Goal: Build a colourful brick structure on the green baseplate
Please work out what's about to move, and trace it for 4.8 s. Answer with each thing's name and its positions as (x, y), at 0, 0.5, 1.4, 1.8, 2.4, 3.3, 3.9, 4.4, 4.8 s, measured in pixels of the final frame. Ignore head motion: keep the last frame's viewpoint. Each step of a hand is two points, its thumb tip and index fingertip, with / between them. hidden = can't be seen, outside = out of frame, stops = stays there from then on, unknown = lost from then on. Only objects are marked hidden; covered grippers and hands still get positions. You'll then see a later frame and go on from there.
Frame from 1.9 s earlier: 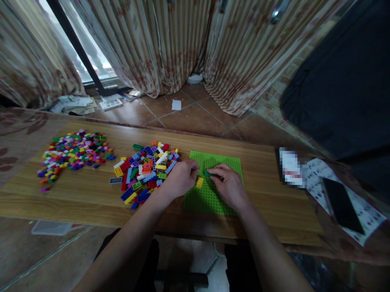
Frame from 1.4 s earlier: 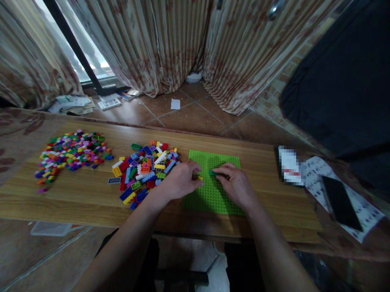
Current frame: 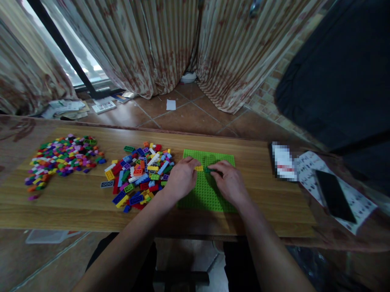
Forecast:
dark green rectangular brick: (207, 170) (209, 168) (211, 168) (211, 168) (210, 168) (210, 168) (223, 161) stops
left hand: (193, 170)/(201, 168) (196, 170)/(204, 167) (200, 169)/(206, 167) (201, 169)/(205, 171) (202, 170)/(204, 174) (201, 169)/(205, 167) stops
right hand: (213, 172)/(207, 169) (214, 171)/(207, 168) (216, 170)/(209, 167) (214, 171)/(208, 168) (213, 171)/(207, 169) (213, 170)/(207, 168) (224, 164)/(221, 159) (228, 164)/(224, 160) (224, 166)/(222, 161)

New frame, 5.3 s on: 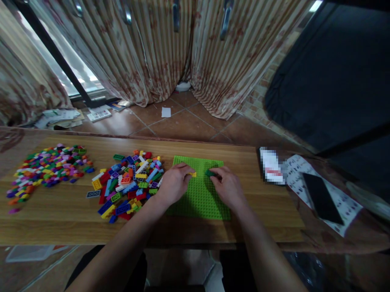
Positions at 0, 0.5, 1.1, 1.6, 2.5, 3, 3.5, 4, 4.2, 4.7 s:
dark green rectangular brick: (209, 173) (208, 174) (208, 174) (206, 174) (208, 175) (205, 174) (205, 175) (205, 174) (206, 174) (201, 174)
right hand: (212, 176)/(208, 172) (211, 177)/(207, 173) (210, 177)/(207, 173) (209, 177)/(205, 174) (209, 178)/(205, 174) (207, 175)/(204, 171) (206, 176)/(203, 173) (207, 177)/(203, 173) (209, 176)/(204, 172) (205, 177)/(199, 173)

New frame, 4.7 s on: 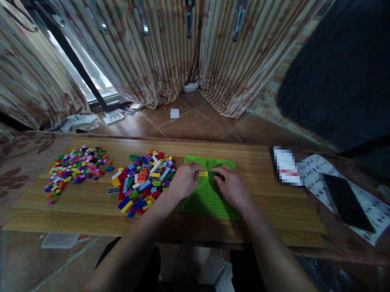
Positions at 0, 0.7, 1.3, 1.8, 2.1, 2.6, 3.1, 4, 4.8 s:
left hand: (198, 172)/(207, 173) (197, 175)/(206, 172) (208, 173)/(210, 175) (207, 172)/(209, 174) (208, 173)/(208, 173) (207, 173)/(206, 173) (206, 170)/(207, 174) (200, 180)/(205, 177) (203, 180)/(208, 177)
right hand: (216, 176)/(209, 173) (214, 177)/(207, 174) (214, 177)/(208, 175) (215, 171)/(213, 172) (214, 172)/(217, 174) (214, 172)/(217, 174) (217, 171)/(216, 173) (214, 180)/(211, 177) (208, 176)/(208, 176)

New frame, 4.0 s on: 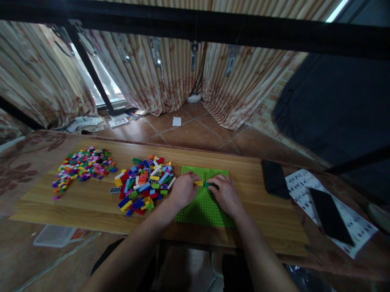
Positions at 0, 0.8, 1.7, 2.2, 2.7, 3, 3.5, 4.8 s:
left hand: (195, 185)/(200, 184) (198, 186)/(203, 184) (196, 182)/(197, 184) (194, 181)/(199, 183) (197, 185)/(201, 183) (197, 186)/(200, 184) (185, 179)/(192, 175) (221, 196)/(230, 192)
right hand: (209, 187)/(205, 184) (203, 182)/(203, 183) (202, 182)/(203, 184) (209, 188)/(208, 179) (210, 187)/(208, 185) (210, 187)/(207, 185) (226, 178)/(222, 175) unknown

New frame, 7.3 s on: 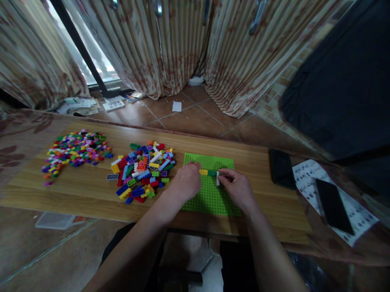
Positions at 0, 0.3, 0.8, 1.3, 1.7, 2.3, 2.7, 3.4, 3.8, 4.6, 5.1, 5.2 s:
narrow white brick: (218, 178) (218, 178) (218, 178) (203, 177) hidden hidden hidden (216, 170) (206, 168) (165, 177) hidden hidden
small orange brick: (141, 165) (141, 165) (141, 165) (141, 165) (141, 165) (141, 165) (141, 165) hidden hidden (153, 164) (191, 173) (195, 174)
left hand: (196, 174)/(200, 174) (196, 173)/(199, 174) (195, 172)/(199, 173) (192, 172)/(196, 170) (193, 173)/(198, 170) (195, 175)/(199, 167) (194, 173)/(198, 167) (147, 158)/(152, 157) (137, 174)/(141, 170) (150, 170)/(153, 170) (186, 175)/(187, 181) (192, 176)/(192, 181)
right hand: (219, 176)/(217, 172) (219, 176)/(217, 173) (219, 178)/(217, 173) (207, 180)/(201, 178) (202, 181)/(199, 177) (199, 184)/(199, 178) (198, 187)/(201, 183) (218, 176)/(220, 178) (209, 174)/(210, 174) (171, 182)/(168, 180) (189, 178)/(187, 170) (194, 178)/(191, 171)

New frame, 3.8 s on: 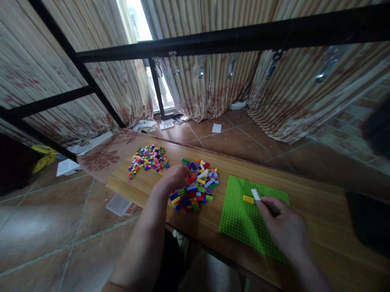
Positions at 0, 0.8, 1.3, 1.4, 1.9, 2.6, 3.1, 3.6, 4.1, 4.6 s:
narrow white brick: (255, 195) (213, 194) hidden hidden hidden hidden hidden hidden hidden hidden
small orange brick: hidden (202, 179) (238, 196) (242, 198) (275, 206) (269, 206) (253, 203) (245, 206) stops
left hand: (188, 185)/(190, 181) (200, 183)/(202, 185) (234, 196)/(233, 203) (239, 199)/(239, 204) (238, 193)/(243, 187) (241, 194)/(245, 194) (232, 190)/(237, 186) (234, 195)/(240, 193) (239, 200)/(247, 199) (237, 197)/(243, 190)
right hand: (259, 202)/(258, 202) (217, 199)/(213, 197) (237, 200)/(234, 192) (242, 202)/(238, 193) (277, 208)/(273, 206) (272, 208)/(268, 205) (257, 206)/(254, 204) (243, 210)/(249, 215) (247, 210)/(245, 204) (242, 211)/(244, 209)

